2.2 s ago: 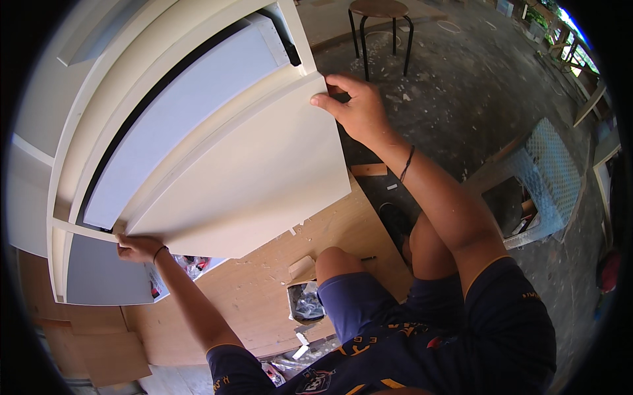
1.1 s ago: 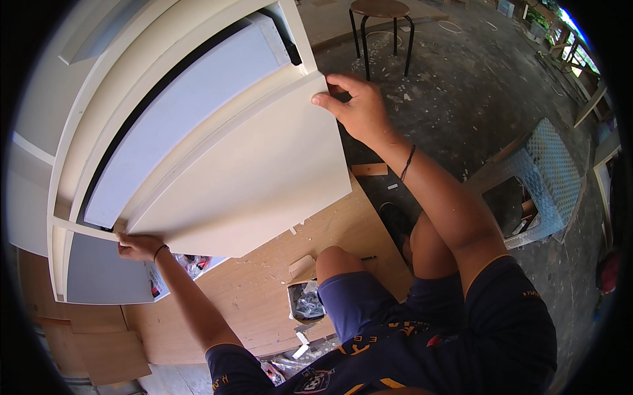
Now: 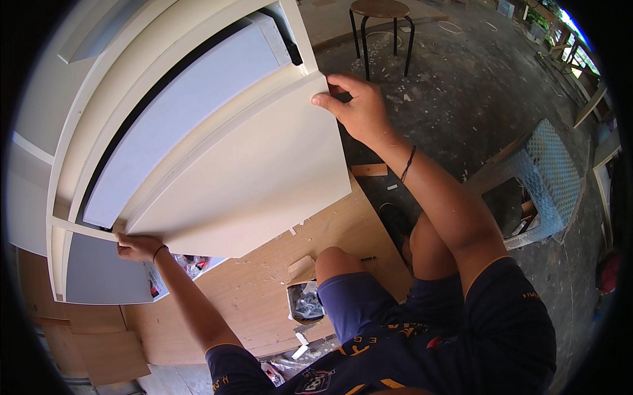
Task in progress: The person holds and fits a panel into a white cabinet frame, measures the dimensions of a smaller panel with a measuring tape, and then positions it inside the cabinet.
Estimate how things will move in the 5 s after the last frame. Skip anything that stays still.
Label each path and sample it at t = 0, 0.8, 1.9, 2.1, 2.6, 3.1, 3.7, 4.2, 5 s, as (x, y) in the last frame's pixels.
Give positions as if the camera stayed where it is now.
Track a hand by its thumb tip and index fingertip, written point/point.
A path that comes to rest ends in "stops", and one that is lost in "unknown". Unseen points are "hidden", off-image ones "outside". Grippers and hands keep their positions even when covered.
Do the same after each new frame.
cream cabinet door panel: (250, 177) (250, 177) (250, 176) (250, 178) (250, 177) (249, 176) (249, 176) (252, 180) (227, 194)
right hand: (316, 100)/(324, 83) (316, 100)/(324, 83) (317, 99)/(325, 82) (315, 100)/(323, 84) (316, 99)/(324, 83) (315, 101)/(326, 82) (316, 100)/(325, 82) (320, 99)/(325, 85) (338, 86)/(342, 72)

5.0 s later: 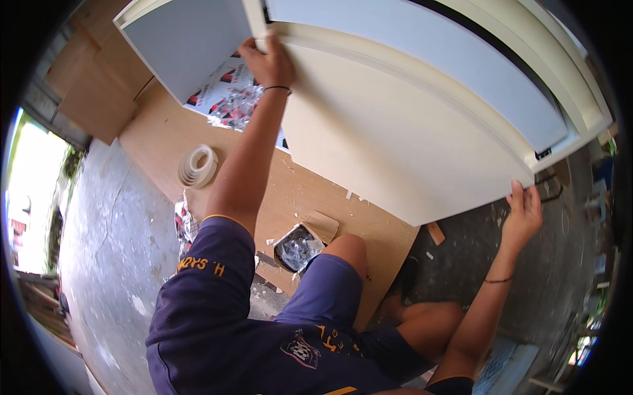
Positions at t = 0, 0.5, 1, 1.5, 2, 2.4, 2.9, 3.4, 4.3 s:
cream cabinet door panel: (391, 133) (377, 134) (371, 133) (372, 129) (371, 133) (388, 155) (370, 207) (359, 237) (349, 250)
left hand: (271, 34)/(256, 39) (271, 36)/(258, 43) (277, 36)/(260, 43) (276, 35)/(260, 43) (274, 36)/(258, 43) (243, 63)/(247, 64) (206, 124)/(220, 126) (184, 168)/(199, 164) (174, 188)/(187, 186)
right hand: (516, 182)/(523, 178) (518, 179)/(522, 175) (521, 185)/(527, 182) (521, 185)/(527, 181) (518, 183)/(523, 179) (505, 218)/(517, 207) (471, 269)/(485, 259) (451, 306)/(467, 297) (427, 327)/(447, 303)

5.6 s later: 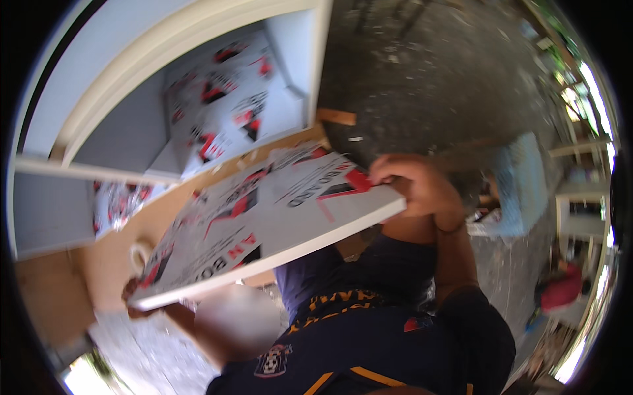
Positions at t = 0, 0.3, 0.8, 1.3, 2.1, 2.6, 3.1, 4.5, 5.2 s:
cream cabinet door panel: (262, 217) (259, 203) (219, 144) (211, 100) (216, 100) (215, 96) (199, 109) (210, 100) (230, 99)
left hand: (133, 306)/(127, 295) (119, 277)/(107, 258) (94, 216)/(95, 206) (60, 193)/(71, 183) (63, 183)/(70, 164) (65, 179)/(71, 175) (70, 165)/(74, 168) (64, 149)/(56, 177) (215, 59)/(165, 45)
right hand: (381, 222)/(377, 183) (367, 196)/(367, 163) (321, 94)/(326, 84) (322, 39)/(336, 38) (312, 41)/(326, 43) (314, 40)/(326, 43) (321, 37)/(325, 29) (301, 40)/(317, 30) (312, 87)/(317, 80)

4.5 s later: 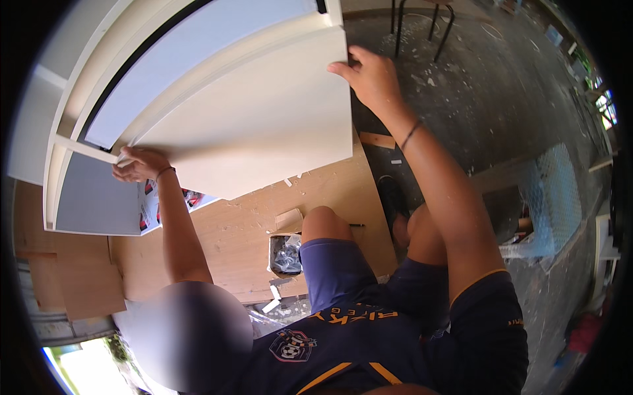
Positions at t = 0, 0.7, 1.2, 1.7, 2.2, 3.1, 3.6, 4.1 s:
cream cabinet door panel: (257, 118) (275, 118) (262, 123) (266, 130) (265, 127) (257, 128) (266, 134) (264, 127)
left hand: (126, 144)/(114, 166) (261, 85)/(218, 71) (260, 93)/(214, 76) (267, 87)/(222, 68) (263, 88)/(220, 69) (240, 97)/(192, 88) (217, 92)/(162, 89) (217, 88)/(166, 90)
right hand: (331, 68)/(344, 59) (348, 110)/(353, 104) (325, 66)/(338, 15) (311, 37)/outside (308, 38)/outside (345, 157)/(334, 156) stops

